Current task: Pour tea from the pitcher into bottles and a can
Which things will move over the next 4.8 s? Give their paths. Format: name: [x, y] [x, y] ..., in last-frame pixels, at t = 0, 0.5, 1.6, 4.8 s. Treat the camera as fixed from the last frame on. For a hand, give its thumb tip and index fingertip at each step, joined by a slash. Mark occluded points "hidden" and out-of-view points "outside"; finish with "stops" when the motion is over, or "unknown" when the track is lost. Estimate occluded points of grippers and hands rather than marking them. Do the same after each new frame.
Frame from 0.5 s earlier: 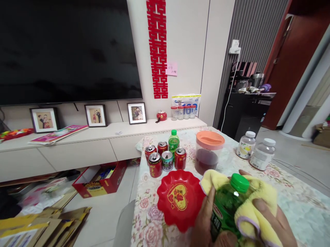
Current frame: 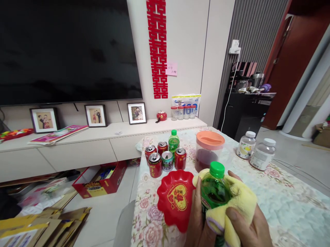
green plastic bottle with green cap: [215, 193] [207, 189] [192, 186] hidden
yellow cloth with purple trim: [238, 209] [227, 210] [218, 212] hidden
left hand: [214, 209]/[198, 182] [206, 206]/[194, 180] [196, 201]/[183, 177] unknown
right hand: [226, 202]/[228, 173] [219, 206]/[216, 176] [209, 194]/[203, 190] unknown

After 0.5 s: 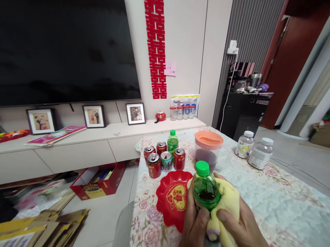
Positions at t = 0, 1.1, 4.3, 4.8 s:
green plastic bottle with green cap: [206, 189] [191, 186] hidden [227, 208]
yellow cloth with purple trim: [226, 209] [218, 211] hidden [253, 217]
left hand: [205, 206]/[193, 180] [195, 201]/[182, 177] unknown
right hand: [218, 206]/[215, 176] [208, 194]/[202, 190] unknown

